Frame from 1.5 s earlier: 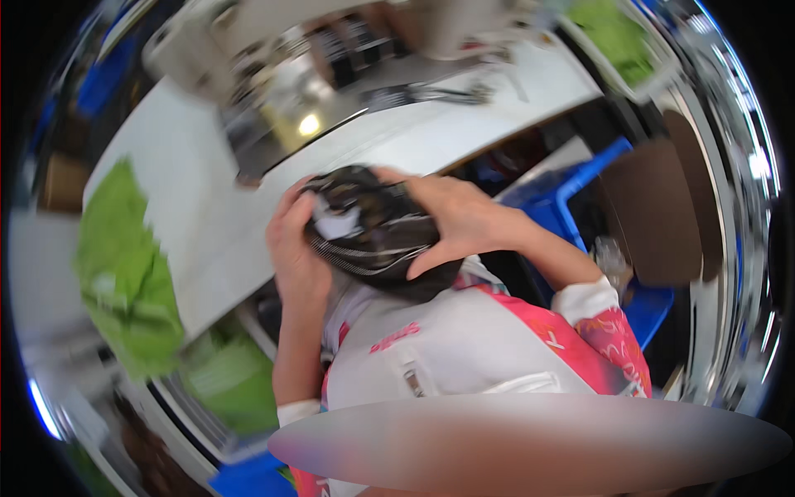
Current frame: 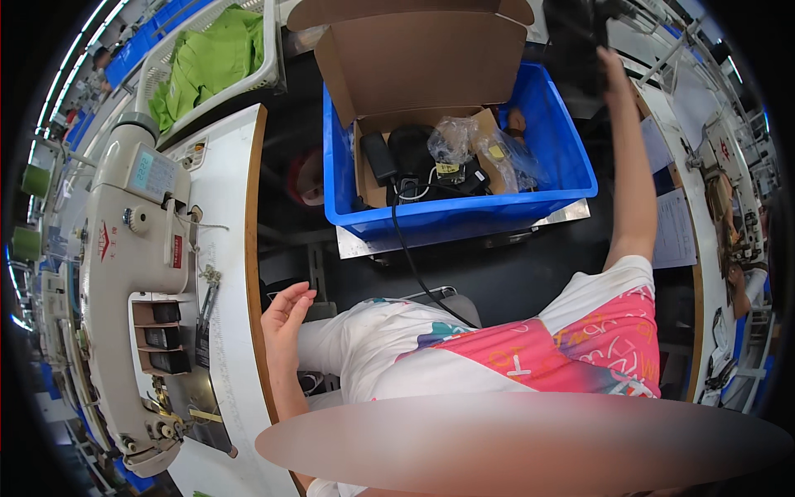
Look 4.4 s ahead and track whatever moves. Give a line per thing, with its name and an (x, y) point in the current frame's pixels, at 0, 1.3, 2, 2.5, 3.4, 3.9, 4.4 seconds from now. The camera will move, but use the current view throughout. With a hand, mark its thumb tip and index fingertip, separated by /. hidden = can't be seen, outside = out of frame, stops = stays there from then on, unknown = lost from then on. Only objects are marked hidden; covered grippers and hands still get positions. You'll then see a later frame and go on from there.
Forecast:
black printed care label: (202, 344) (202, 344) (202, 344) (186, 306) (198, 325) (200, 330) hidden
left hand: (306, 298)/(305, 284) (271, 359)/(266, 342) (254, 435)/(237, 428) (252, 448)/(227, 447) (224, 446)/(211, 448) unknown
right hand: (591, 42)/(585, 44) (395, 63)/(387, 49) (209, 305)/(187, 299) (209, 277)/(193, 278) (209, 303)/(201, 304) (206, 313)/(200, 312) (170, 300)/(166, 294)

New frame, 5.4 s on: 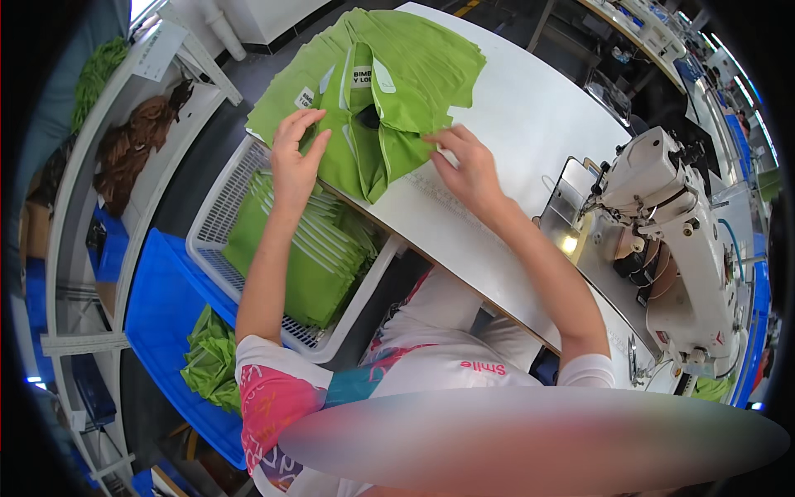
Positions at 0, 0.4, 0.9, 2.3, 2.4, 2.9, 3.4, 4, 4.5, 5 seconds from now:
sewn green zipper pouch: (374, 124) (397, 152) (517, 246) (219, 266) (158, 337) hidden hidden hidden hidden hidden
green fabric panel with white label: (297, 102) (297, 102) (297, 102) (297, 102) (297, 102) (297, 102) (297, 102) (305, 161) (482, 274) (667, 443)
green fabric panel with white zipper: hidden hidden hidden hidden hidden (281, 269) (284, 263) (283, 258) (301, 255) (559, 350)
left hand: (326, 133)/(321, 112) (349, 148)/(355, 125) (433, 210)/(444, 190) (230, 307)/(225, 283) (179, 367)/(164, 345) (291, 271)/(290, 265) (316, 260)/(318, 257) (325, 264)/(325, 259) (306, 262)/(305, 256) (549, 307)/(553, 302)
right hand: (437, 152)/(432, 144) (466, 159)/(464, 151) (571, 267)/(574, 262) (601, 291)/(599, 280) (596, 289)/(595, 278) (592, 288)/(591, 277) (402, 135)/(406, 133) (406, 120)/(416, 114) (585, 258)/(581, 255) (600, 311)/(594, 300)

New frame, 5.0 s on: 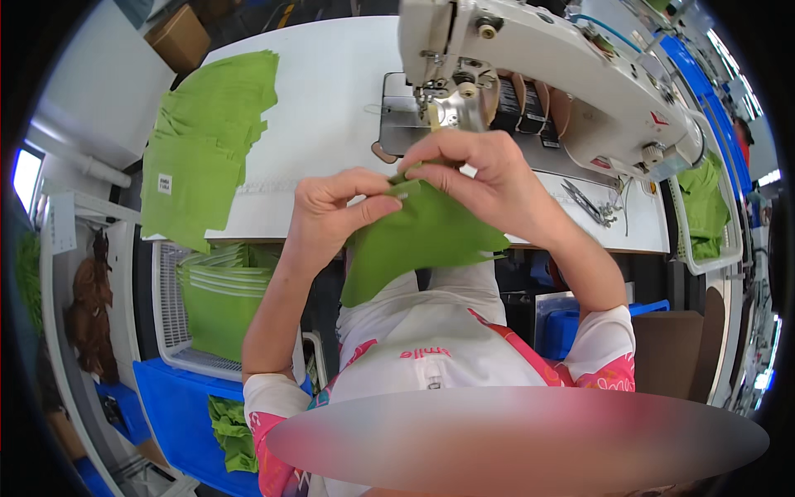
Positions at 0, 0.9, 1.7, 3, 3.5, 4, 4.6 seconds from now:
green fabric panel with white zipper: (416, 236) (448, 228) (443, 218) (435, 242) (457, 216) stops
left hand: (390, 205)/(391, 198) (444, 205)/(441, 179) (451, 204)/(454, 180) (415, 210)/(429, 197) (433, 185)/(441, 181) (436, 189)/(443, 177) (434, 198)/(437, 182)
right hand: (420, 169)/(413, 165) (456, 199)/(456, 197) (462, 193)/(463, 188) (444, 214)/(455, 209) (465, 182)/(469, 183) (465, 186)/(465, 186) (468, 192)/(467, 188)

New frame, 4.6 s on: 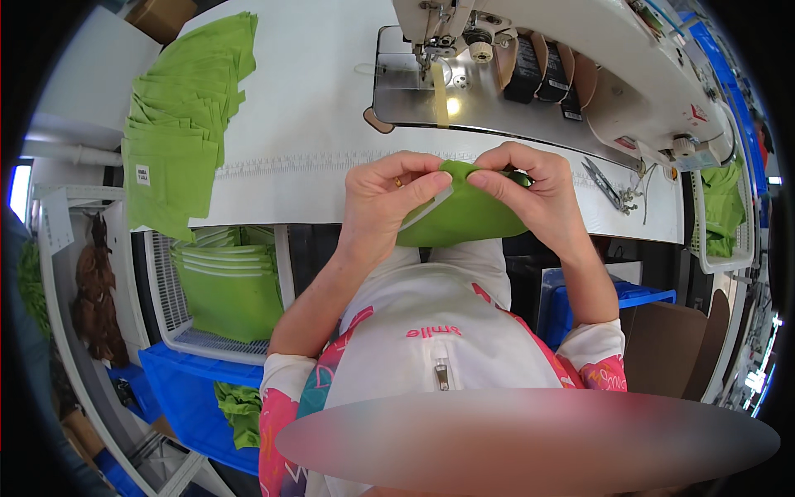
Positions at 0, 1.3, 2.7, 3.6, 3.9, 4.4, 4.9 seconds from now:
green fabric panel with white zipper: (460, 211) (459, 211) (333, 139) (341, 136) (343, 132) stops
left hand: (436, 182)/(441, 163) (435, 181)/(435, 163) (422, 95)/(418, 92) (417, 86)/(412, 83) (417, 76)/(415, 73) (416, 71)/(405, 69) (417, 71)/(405, 69)
right hand: (478, 179)/(477, 173) (480, 177)/(475, 174) (444, 133)/(436, 121) (444, 119)/(446, 111) (445, 112)/(438, 101) (444, 108)/(438, 95) (445, 105)/(439, 93)

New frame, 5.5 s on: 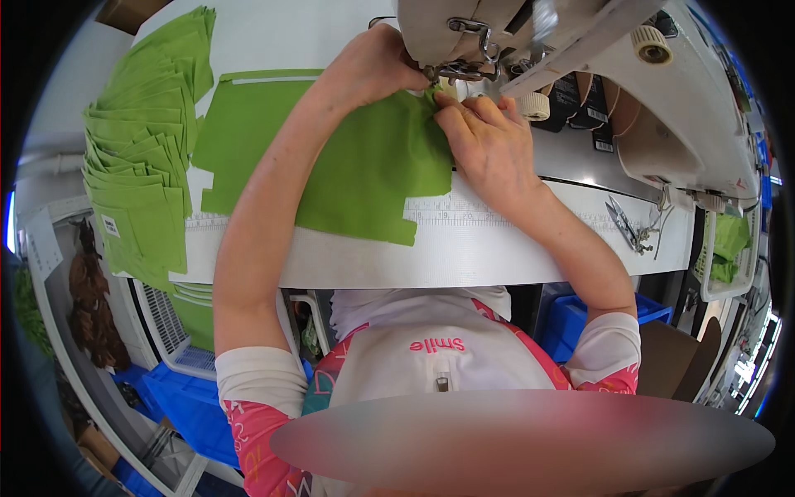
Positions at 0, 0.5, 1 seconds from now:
green fabric panel with white zipper: (329, 159) (317, 152) (312, 151)
left hand: (421, 77)/(411, 67) (427, 149)/(428, 112) (413, 133)/(428, 115)
right hand: (455, 129)/(448, 114) (449, 128)/(449, 113) (542, 73)/(547, 66)

